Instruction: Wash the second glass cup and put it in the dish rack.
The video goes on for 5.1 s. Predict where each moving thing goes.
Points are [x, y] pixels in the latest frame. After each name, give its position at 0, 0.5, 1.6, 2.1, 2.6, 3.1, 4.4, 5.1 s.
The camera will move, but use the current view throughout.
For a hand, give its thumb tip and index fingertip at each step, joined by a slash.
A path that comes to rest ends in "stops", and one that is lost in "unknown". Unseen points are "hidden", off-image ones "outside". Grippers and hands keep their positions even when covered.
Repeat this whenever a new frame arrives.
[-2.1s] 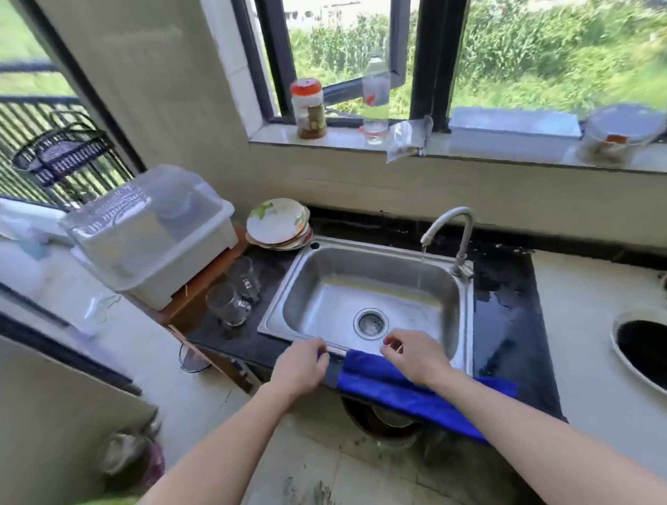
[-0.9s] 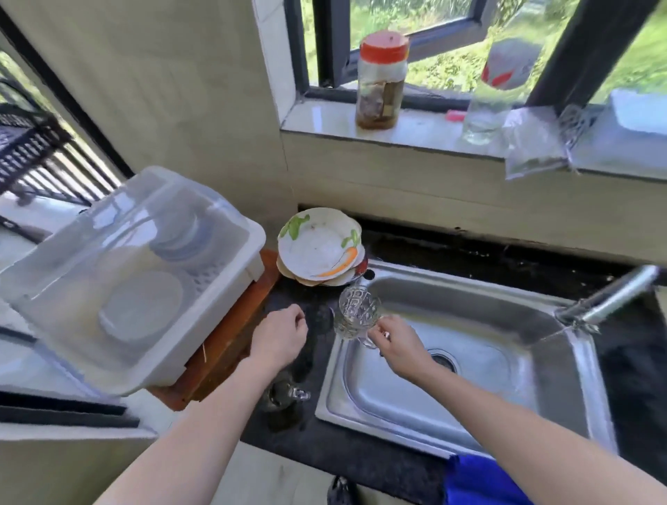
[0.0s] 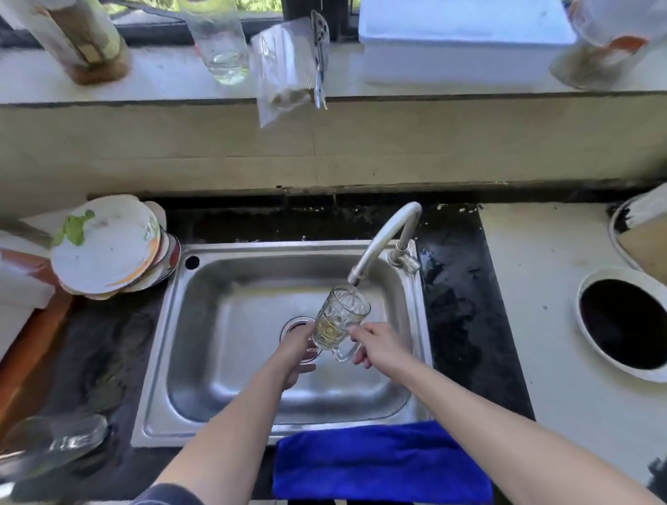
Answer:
patterned glass mug: [339, 318] [335, 312] [314, 310] [317, 306] [327, 308] [325, 321] [337, 283] [335, 279]
left hand: [317, 324]/[326, 334] [324, 300]/[339, 310] [313, 298]/[326, 307] [315, 297]/[329, 307] [320, 297]/[337, 309] [325, 298]/[343, 315] [318, 310]/[328, 310] [322, 293]/[324, 297]
right hand: [351, 327]/[350, 343] [374, 304]/[376, 319] [351, 315]/[350, 323] [354, 309]/[355, 316] [364, 302]/[365, 318] [363, 300]/[360, 309] [365, 273]/[370, 289] [360, 306]/[335, 282]

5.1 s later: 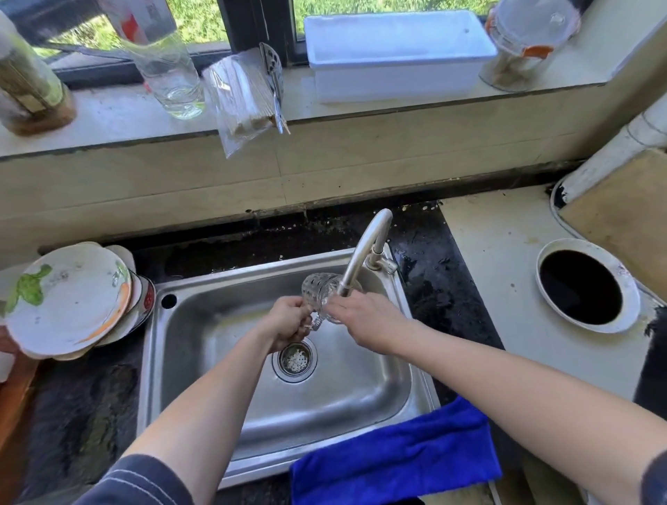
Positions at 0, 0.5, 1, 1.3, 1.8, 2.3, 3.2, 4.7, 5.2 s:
patterned glass mug: [325, 294] [321, 305] [328, 304] [330, 297] [320, 303] [320, 314] [311, 310] [312, 316] [336, 315]
left hand: [310, 308]/[313, 313] [304, 316]/[305, 319] [308, 323]/[311, 321] [310, 306]/[316, 296] [299, 295]/[309, 299] [307, 305]/[312, 310] [298, 288]/[308, 304] [302, 303]/[304, 310] [321, 289]/[331, 308]
right hand: [350, 315]/[322, 296] [370, 339]/[338, 328] [345, 330]/[338, 322] [327, 311]/[334, 312] [350, 331]/[327, 318] [354, 332]/[337, 330] [350, 334]/[317, 321] [339, 335]/[315, 324] [354, 286]/[349, 310]

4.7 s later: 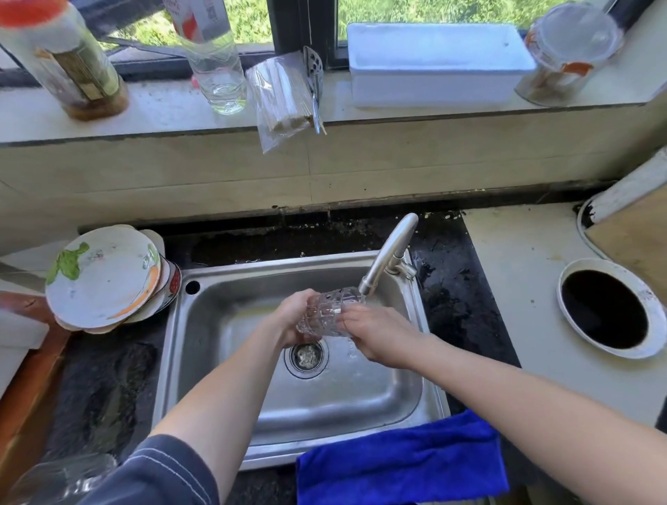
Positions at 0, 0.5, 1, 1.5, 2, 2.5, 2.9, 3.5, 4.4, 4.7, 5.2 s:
patterned glass mug: [330, 312] [354, 314] [362, 314] [351, 327] [369, 324] [348, 304] [367, 305] [359, 312] [359, 309] [347, 309] [336, 309]
left hand: [321, 299]/[323, 306] [342, 286]/[349, 306] [356, 284]/[365, 307] [337, 297]/[354, 305] [356, 295]/[349, 314] [335, 296]/[334, 302] [342, 303]/[349, 305] [337, 286]/[338, 301] [334, 289]/[343, 299] [318, 294]/[328, 303] [310, 302]/[309, 311]
right hand: [356, 333]/[333, 321] [374, 287]/[368, 310] [384, 269]/[381, 300] [368, 296]/[362, 302] [379, 286]/[373, 293] [355, 292]/[359, 289] [376, 296]/[373, 288] [357, 312]/[372, 283] [378, 273]/[374, 289] [357, 267]/[355, 289] [347, 314]/[345, 276]

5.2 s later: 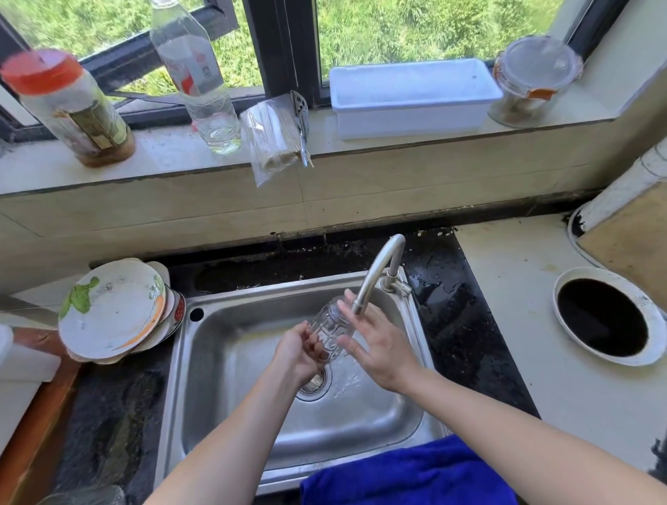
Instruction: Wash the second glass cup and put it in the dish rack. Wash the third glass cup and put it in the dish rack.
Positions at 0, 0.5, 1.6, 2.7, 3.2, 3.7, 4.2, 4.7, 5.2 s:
patterned glass mug: [331, 329] [353, 338] [357, 321] [412, 480] hidden hidden hidden hidden hidden
left hand: [308, 324]/[307, 332] [332, 311]/[332, 321] [336, 335]/[337, 327] [357, 388]/[369, 389] outside unknown
right hand: [340, 334]/[338, 297] [367, 313]/[362, 303] [371, 318]/[373, 332] [433, 445]/[442, 479] outside unknown

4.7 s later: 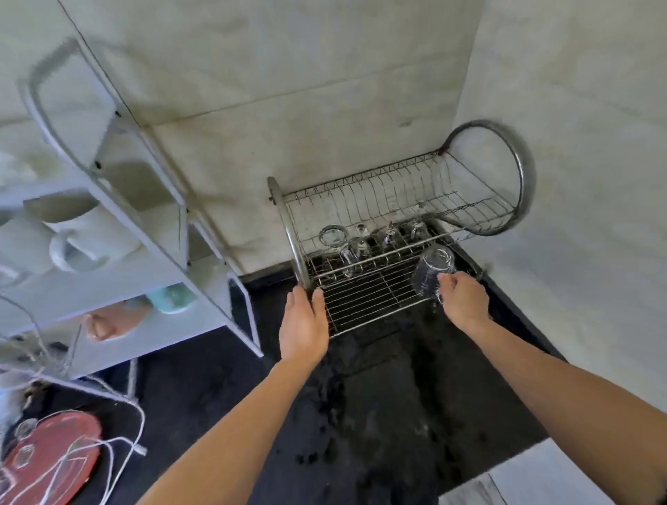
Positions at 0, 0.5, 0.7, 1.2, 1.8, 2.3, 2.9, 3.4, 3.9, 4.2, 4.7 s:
patterned glass mug: [432, 271] [440, 241] [442, 243] [441, 286] hidden hidden hidden hidden hidden hidden hidden
left hand: [317, 290]/[314, 298] [315, 290]/[317, 295] [317, 289]/[315, 300] outside unknown
right hand: [443, 272]/[445, 296] [442, 250]/[442, 265] [440, 261]/[447, 258] [288, 451]/[283, 445] unknown

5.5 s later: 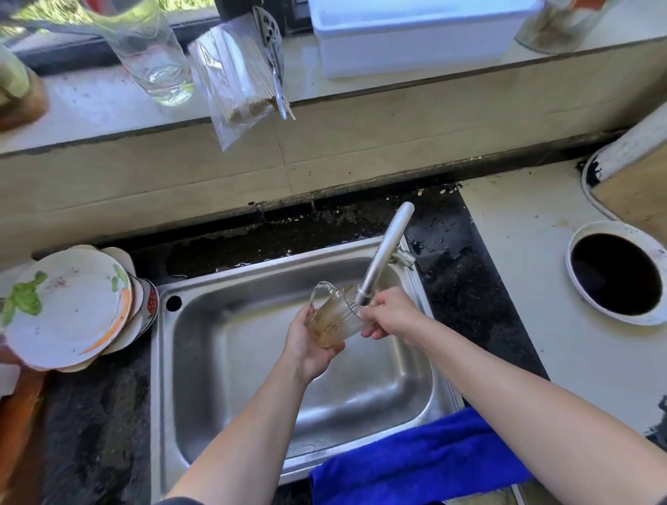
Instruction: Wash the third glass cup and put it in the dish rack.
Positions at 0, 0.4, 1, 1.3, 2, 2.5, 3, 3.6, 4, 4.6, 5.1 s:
ribbed glass mug: [336, 318] [341, 316] [338, 322] [334, 314] [344, 318] [342, 325] [340, 328] [355, 305] [351, 315] [357, 289] [351, 301]
left hand: [318, 305]/[338, 311] [321, 305]/[336, 310] [330, 311]/[343, 326] [314, 303]/[330, 324] [327, 314]/[346, 316] [329, 314]/[340, 324] [324, 328]/[329, 337] [309, 296]/[324, 302] [325, 327]/[336, 323] [340, 295]/[346, 292] [338, 274]/[346, 286]
right hand: [363, 316]/[365, 319] [366, 317]/[371, 321] [351, 310]/[357, 310] [356, 307]/[364, 315] [376, 319]/[378, 325] [372, 324]/[367, 330] [363, 326]/[358, 334] [367, 282]/[365, 289] [359, 292]/[355, 295] [386, 319]/[361, 311] [370, 324]/[336, 296]

